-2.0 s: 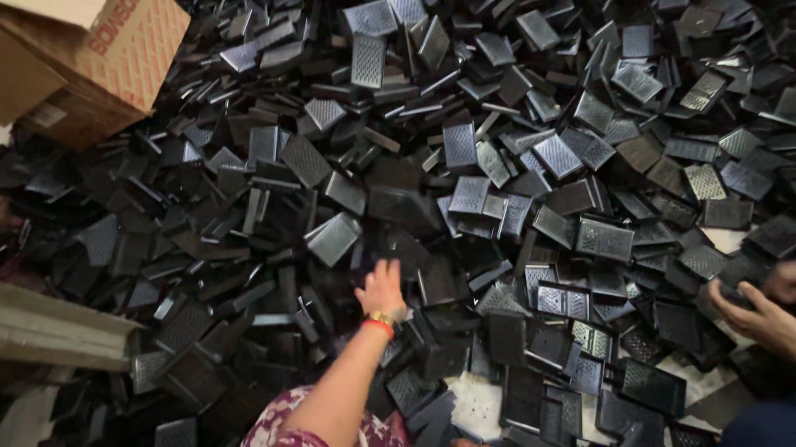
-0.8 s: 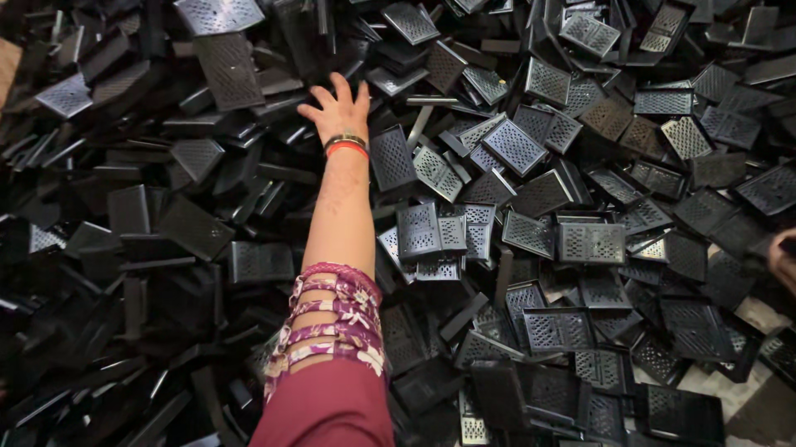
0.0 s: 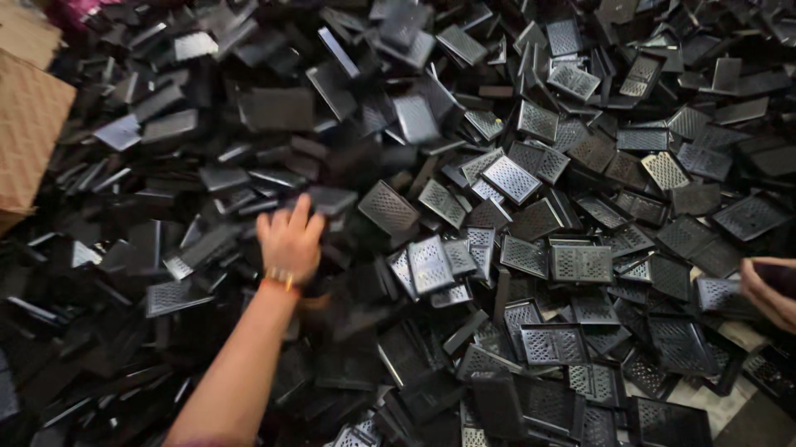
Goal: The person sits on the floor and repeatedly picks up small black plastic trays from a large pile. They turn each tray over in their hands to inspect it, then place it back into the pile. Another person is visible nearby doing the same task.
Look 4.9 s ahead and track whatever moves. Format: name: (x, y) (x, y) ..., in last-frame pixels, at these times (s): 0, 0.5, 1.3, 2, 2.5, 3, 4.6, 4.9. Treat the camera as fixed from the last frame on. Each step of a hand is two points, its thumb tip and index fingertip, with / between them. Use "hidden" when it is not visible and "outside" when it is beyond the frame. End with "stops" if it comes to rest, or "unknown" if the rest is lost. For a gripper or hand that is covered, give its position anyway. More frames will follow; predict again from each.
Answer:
left hand: (313, 229)/(319, 215) outside/(248, 445) outside outside outside outside outside/(362, 407) outside/(433, 412)
right hand: (708, 274)/(722, 276) outside outside outside outside outside outside outside

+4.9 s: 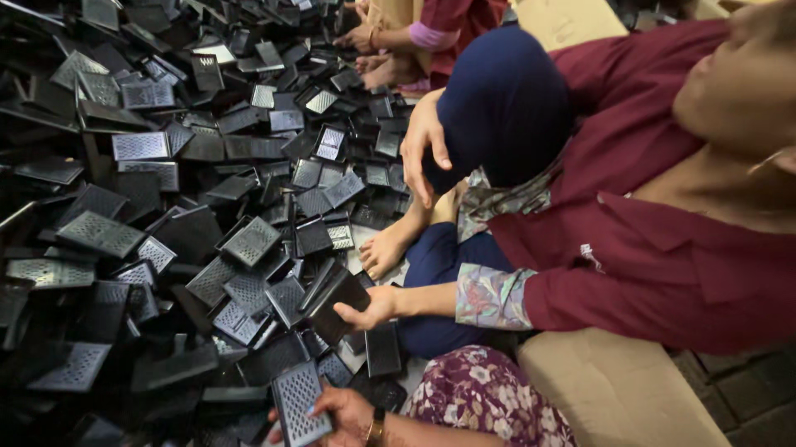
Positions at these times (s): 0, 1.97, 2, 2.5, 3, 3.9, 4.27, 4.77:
black perforated plastic tray: (300, 404) hidden hidden (263, 397) (239, 391) hidden hidden outside
left hand: (234, 446)/(200, 409) (240, 416)/(232, 373) (240, 416)/(232, 373) (244, 409)/(233, 371) (229, 401)/(223, 376) unknown
right hand: (310, 326)/(288, 339) (274, 327)/(256, 318) (265, 350)/(250, 331) (274, 388)/(255, 371) (255, 424)/(232, 382) (250, 369)/(240, 361) outside outside

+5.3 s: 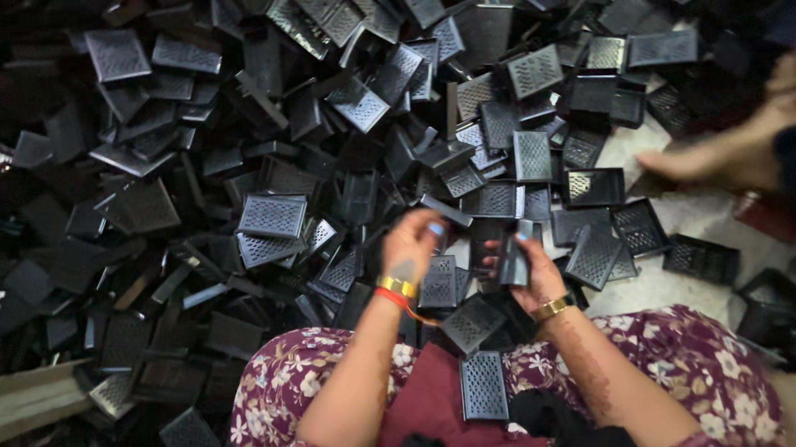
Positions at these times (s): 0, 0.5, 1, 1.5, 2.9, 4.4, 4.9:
black perforated plastic tray: (516, 255) (522, 253) (529, 248) (503, 236) (508, 240) (528, 372) (528, 372)
left hand: (431, 233)/(432, 215) (340, 236)/(332, 226) (385, 226)/(386, 209) (496, 252)/(481, 202) (477, 221)/(472, 217) (359, 218)/(334, 203) (473, 255)/(458, 221)
right hand: (518, 237)/(500, 236) (537, 235)/(520, 238) (543, 235)/(525, 236) (507, 250)/(504, 218) (520, 243)/(523, 221) (517, 250)/(519, 223) (534, 248)/(511, 226)

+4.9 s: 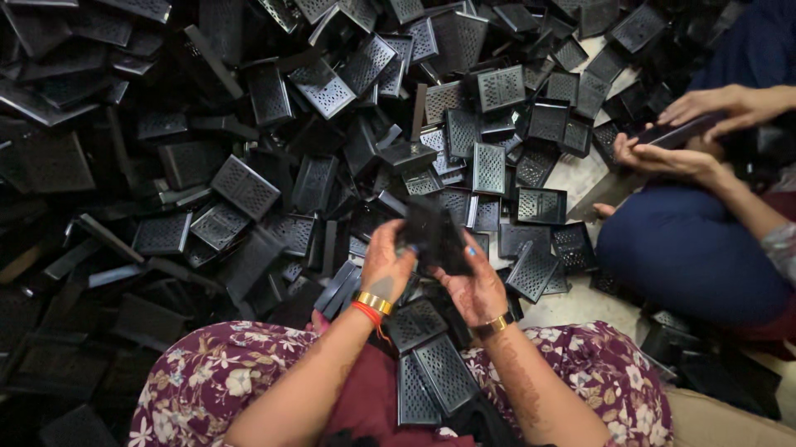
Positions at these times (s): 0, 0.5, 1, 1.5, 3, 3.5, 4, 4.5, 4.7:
black perforated plastic tray: (443, 241) (453, 249) (443, 246) (437, 248) (416, 383) stops
black perforated plastic tray: hidden hidden hidden hidden hidden (508, 266) (446, 270) (431, 239) (429, 243)
left hand: (412, 252)/(401, 217) (420, 255)/(420, 211) (432, 269)/(429, 211) (431, 264)/(431, 218) (328, 233)/(289, 198) (274, 274)/(259, 258) (410, 279)/(391, 235) (425, 255)/(409, 206) (434, 253)/(409, 206)
right hand: (469, 249)/(451, 226) (477, 254)/(449, 239) (453, 270)/(449, 239) (446, 274)/(441, 242) (430, 336)/(447, 290) (496, 298)/(512, 264) (464, 295)/(459, 262) (436, 273)/(447, 231) (440, 274)/(445, 233)

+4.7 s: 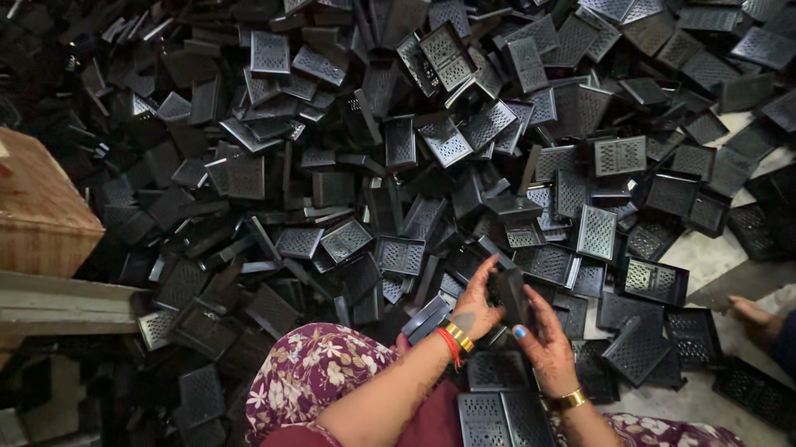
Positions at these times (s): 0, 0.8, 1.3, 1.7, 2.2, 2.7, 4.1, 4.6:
left hand: (514, 308)/(494, 255) (507, 321)/(502, 270) (495, 306)/(483, 278) (489, 296)/(483, 278) (480, 290)/(474, 276) (487, 296)/(486, 273) (474, 288)/(481, 275) (501, 313)/(500, 293)
right hand: (518, 330)/(529, 289) (537, 326)/(529, 301) (511, 334)/(526, 309) (515, 336)/(529, 302) (509, 340)/(525, 313) (526, 330)/(521, 301) (512, 335)/(522, 308) (537, 321)/(547, 301)

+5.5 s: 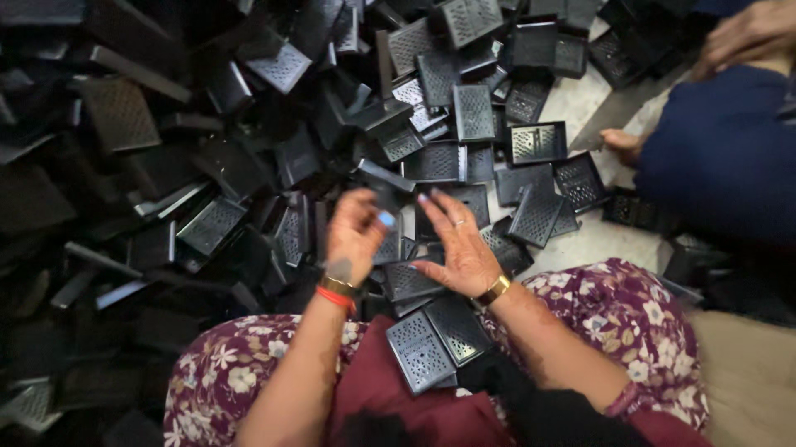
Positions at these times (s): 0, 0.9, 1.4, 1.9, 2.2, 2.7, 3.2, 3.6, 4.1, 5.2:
black perforated plastic tray: hidden (476, 220) (459, 223) (437, 219) (423, 227) (422, 210) (425, 209) (424, 211) (416, 222) (386, 340)
left hand: (382, 219)/(372, 201) (349, 225)/(347, 198) (367, 227)/(350, 181) (311, 206)/(295, 180) (337, 224)/(330, 205) (428, 243)/(405, 190) (423, 236)/(399, 194) (423, 240)/(401, 196) (397, 215)/(395, 189) (334, 229)/(326, 219)
right hand: (419, 265)/(424, 215) (476, 201)/(473, 196) (453, 215)/(454, 197) (429, 231)/(450, 202) (418, 253)/(433, 207) (434, 225)/(434, 182) (435, 224)/(435, 185) (433, 225)/(431, 189) (421, 247)/(418, 210) (471, 222)/(481, 205)

